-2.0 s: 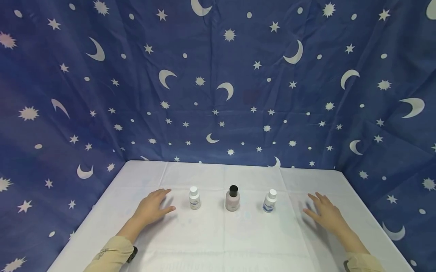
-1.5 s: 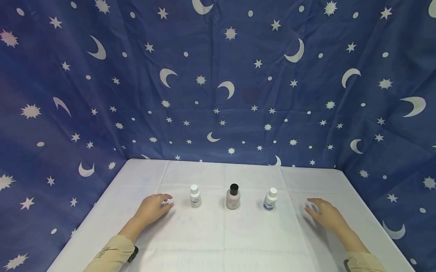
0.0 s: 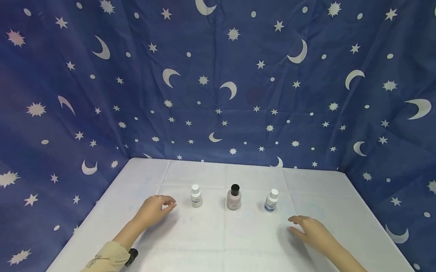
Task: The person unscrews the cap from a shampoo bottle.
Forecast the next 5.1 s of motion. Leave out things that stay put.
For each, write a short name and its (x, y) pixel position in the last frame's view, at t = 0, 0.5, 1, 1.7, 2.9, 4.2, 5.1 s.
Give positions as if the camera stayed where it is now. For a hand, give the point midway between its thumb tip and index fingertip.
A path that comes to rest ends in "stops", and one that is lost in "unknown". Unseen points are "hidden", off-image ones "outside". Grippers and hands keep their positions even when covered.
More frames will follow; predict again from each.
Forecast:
left hand: (175, 203) (175, 200) (179, 195) (187, 186) (197, 186) stops
right hand: (288, 225) (268, 222) (242, 219) (218, 210) (203, 198) (193, 198) (195, 198)

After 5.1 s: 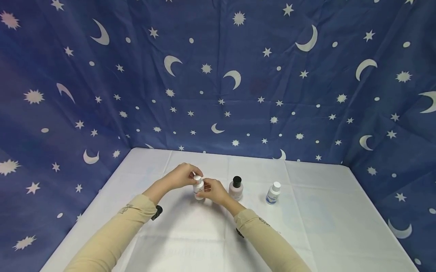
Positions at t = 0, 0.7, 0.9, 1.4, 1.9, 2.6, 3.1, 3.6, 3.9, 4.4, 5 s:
small white plastic bottle: (198, 190) (202, 192) (203, 192) (210, 201) (214, 208) (215, 197) (213, 195) (216, 196) stops
white screw cap: (198, 179) (196, 181) (196, 182) (200, 193) (203, 200) (206, 190) stops
left hand: (199, 180) (199, 181) (198, 182) (204, 193) (207, 201) (210, 191) stops
right hand: (197, 190) (200, 191) (202, 192) (206, 201) (211, 208) (212, 200) stops

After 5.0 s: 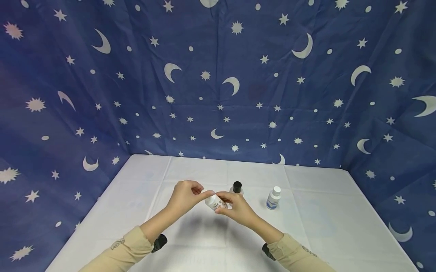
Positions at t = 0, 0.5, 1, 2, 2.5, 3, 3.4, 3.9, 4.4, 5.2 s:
left hand: (208, 193) (207, 189) (205, 197) (204, 195) (202, 197) (202, 198) (200, 200) (202, 194) stops

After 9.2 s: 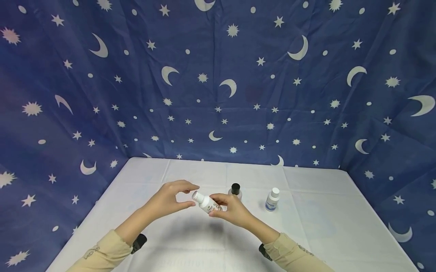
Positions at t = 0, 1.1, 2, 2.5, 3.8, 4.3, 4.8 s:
small white plastic bottle: (210, 205) (208, 204) (207, 206) (206, 206) (204, 203) (202, 201) (200, 197)
white screw cap: (198, 196) (197, 194) (192, 196) (186, 196) (183, 209) (185, 217) (187, 222)
left hand: (197, 197) (198, 192) (191, 199) (188, 196) (185, 213) (187, 220) (189, 224)
right hand: (207, 207) (206, 206) (204, 207) (204, 207) (203, 205) (201, 203) (199, 197)

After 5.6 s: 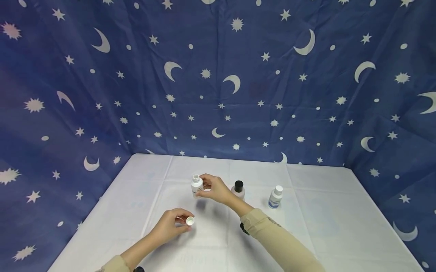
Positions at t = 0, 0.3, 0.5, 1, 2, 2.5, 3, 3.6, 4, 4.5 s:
right hand: (195, 187) (194, 187) (194, 189) (193, 193) (193, 196) (193, 196) (194, 196) (195, 196) (197, 195) (201, 196)

